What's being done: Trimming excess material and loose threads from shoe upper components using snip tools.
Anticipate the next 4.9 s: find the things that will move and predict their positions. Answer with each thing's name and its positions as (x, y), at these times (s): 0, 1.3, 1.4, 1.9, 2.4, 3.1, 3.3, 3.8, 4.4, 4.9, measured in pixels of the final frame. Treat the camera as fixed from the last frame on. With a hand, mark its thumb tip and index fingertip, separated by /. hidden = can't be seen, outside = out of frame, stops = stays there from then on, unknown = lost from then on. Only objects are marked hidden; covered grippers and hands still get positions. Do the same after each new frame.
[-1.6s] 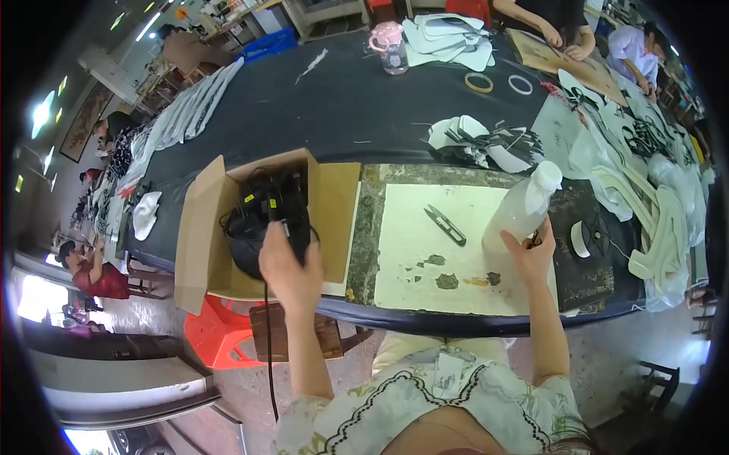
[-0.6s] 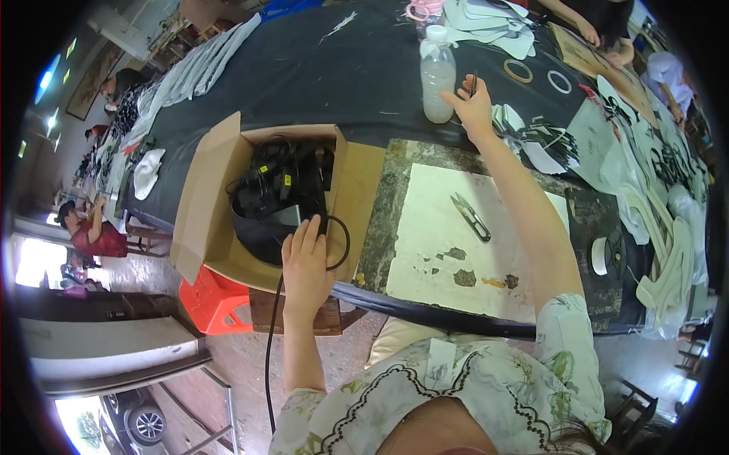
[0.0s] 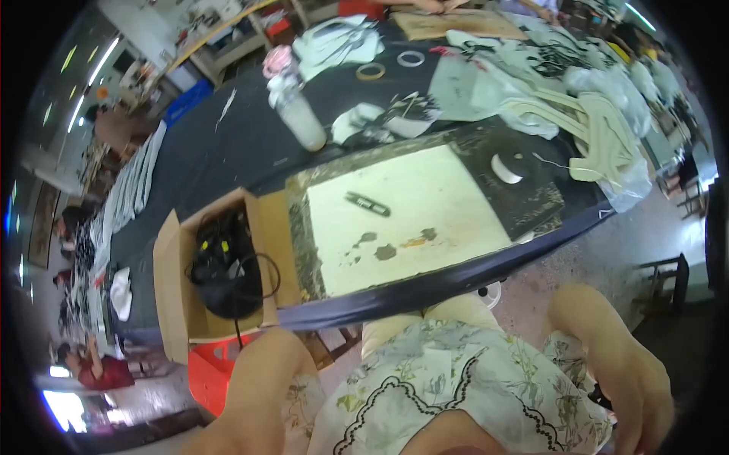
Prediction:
dark square board: (518, 199) (518, 193) (529, 184) (550, 177) (540, 184) (566, 179) stops
black spool of white tape: (509, 165) (513, 164) (524, 159) (550, 150) (543, 156) (570, 162) stops
black thread snips: hidden (564, 205) (579, 199) (596, 201) (606, 188) (646, 192) (635, 249) (493, 268) hidden hidden
bunch of cream foam cutouts: (592, 131) (592, 131) (592, 131) (592, 131) (604, 145) (601, 129) stops

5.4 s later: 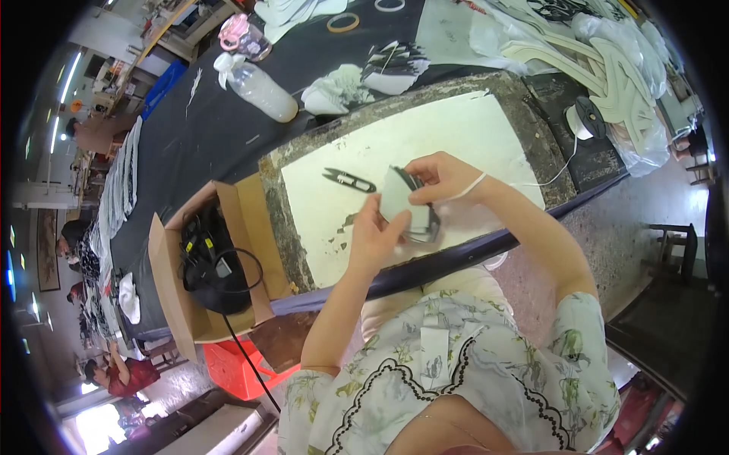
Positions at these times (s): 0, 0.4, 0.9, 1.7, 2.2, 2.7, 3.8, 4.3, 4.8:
stack of gray shoe pieces: (408, 205) (400, 205) (404, 152) stops
gray black-edged shoe piece: hidden hidden hidden hidden hidden (401, 160) (415, 216) stops
left hand: (405, 213)/(394, 198) (406, 234)/(403, 219) (436, 188)/(432, 169) (424, 203)/(421, 203) (447, 198)/(447, 194) (395, 160)/(384, 146) (409, 216)/(400, 193) (403, 206)/(410, 201) (417, 236)/(415, 229)
right hand: (410, 194)/(397, 179) (395, 179)/(391, 166) (476, 153)/(478, 152) (436, 189)/(441, 186) (446, 177)/(436, 181) (463, 181)/(457, 185) (423, 158)/(419, 161) (420, 195)/(421, 201) (431, 218)/(433, 219)

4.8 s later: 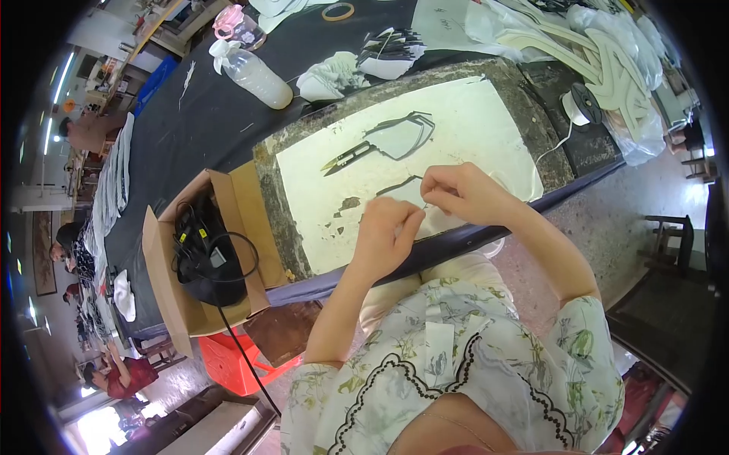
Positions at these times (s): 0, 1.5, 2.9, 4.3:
gray black-edged shoe piece: (406, 196) (399, 217) (417, 207) (425, 204)
left hand: (418, 217)/(415, 210) (416, 248)/(411, 227) (425, 229)/(413, 199) (427, 232)/(417, 198)
right hand: (431, 198)/(433, 200) (400, 199)/(407, 206) (427, 191)/(435, 194) (439, 183)/(445, 184)

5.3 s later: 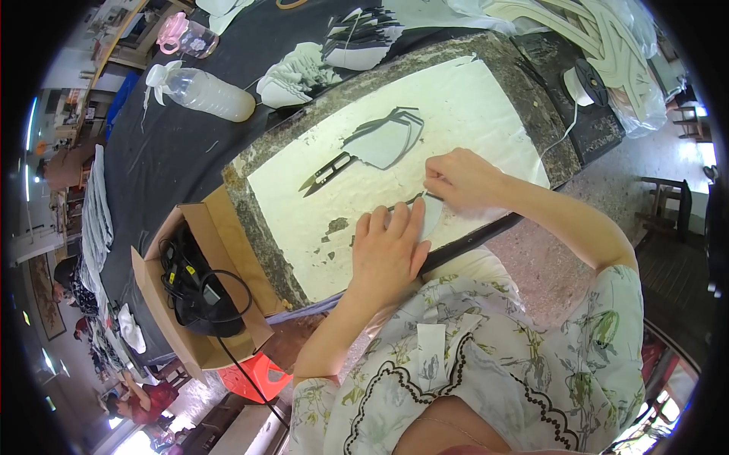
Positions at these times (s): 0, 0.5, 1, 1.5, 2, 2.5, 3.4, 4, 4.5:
left hand: (424, 243)/(419, 202) (424, 243)/(418, 202) (423, 244)/(420, 201) (427, 232)/(422, 195) (415, 231)/(420, 208) (410, 239)/(417, 211) unknown
right hand: (429, 184)/(439, 182) (430, 188)/(439, 186) (429, 181)/(440, 180) (427, 177)/(436, 170) (441, 189)/(438, 183) (435, 181)/(440, 172) (425, 191)/(438, 187) (432, 187)/(438, 187) (435, 169)/(439, 162)

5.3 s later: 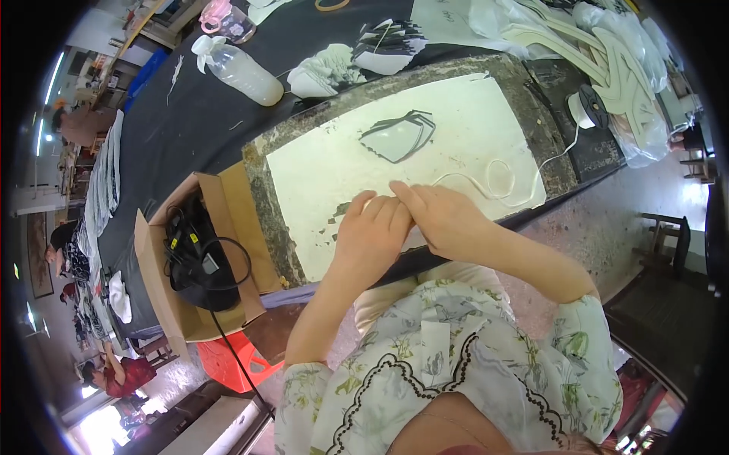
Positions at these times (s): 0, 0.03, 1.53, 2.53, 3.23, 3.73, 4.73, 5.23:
black thread snips: hidden hidden (450, 170) (411, 207) (469, 173) (470, 163) (449, 133) (476, 104)
gray black-edged shoe piece: (412, 235) (412, 236) (311, 188) (375, 232) (319, 213) (311, 214) stops
gray black-edged shoe piece: hidden hidden hidden hidden hidden (396, 140) (388, 197) (390, 193)
left hand: (395, 215)/(394, 198) (402, 221)/(403, 203) (369, 189)/(359, 175) (380, 237)/(377, 229) (327, 193)/(316, 181) (387, 153)/(383, 142) (380, 222)/(385, 208) (377, 222)/(381, 209)
right hand: (427, 213)/(401, 186) (427, 221)/(405, 194) (457, 180)/(461, 170) (410, 214)/(410, 207) (459, 185)/(464, 176) (467, 174)/(465, 169) (441, 133)/(405, 141) (508, 92)/(512, 75)

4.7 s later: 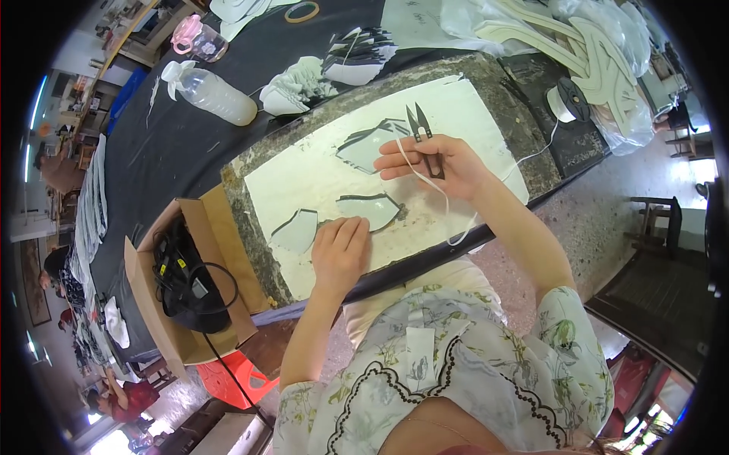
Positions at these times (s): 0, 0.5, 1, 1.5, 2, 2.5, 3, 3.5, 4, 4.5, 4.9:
black thread snips: (426, 141) (455, 107) stops
black thread snips: hidden hidden (500, 99) (512, 112) (483, 126) (475, 135) (395, 148) (438, 179) (398, 206) (404, 207) (498, 169)
left hand: (364, 234)/(367, 221) (361, 235)/(363, 222) (358, 235)/(360, 221) (358, 234)/(361, 221) (358, 234)/(362, 221) (359, 235)/(363, 220) (362, 235)/(364, 220) (373, 248)/(374, 230) (370, 225)/(370, 234) (358, 221)/(359, 227) (431, 113)/(439, 96)
right hand: (418, 142)/(383, 152) (487, 92)/(490, 74) (500, 95)/(496, 96) (508, 98)/(491, 99) (479, 132)/(485, 122) (475, 141)/(481, 130) (393, 157)/(405, 155) (419, 193)/(419, 201) (390, 228)/(391, 238) (394, 224)/(392, 237) (496, 154)/(473, 169)

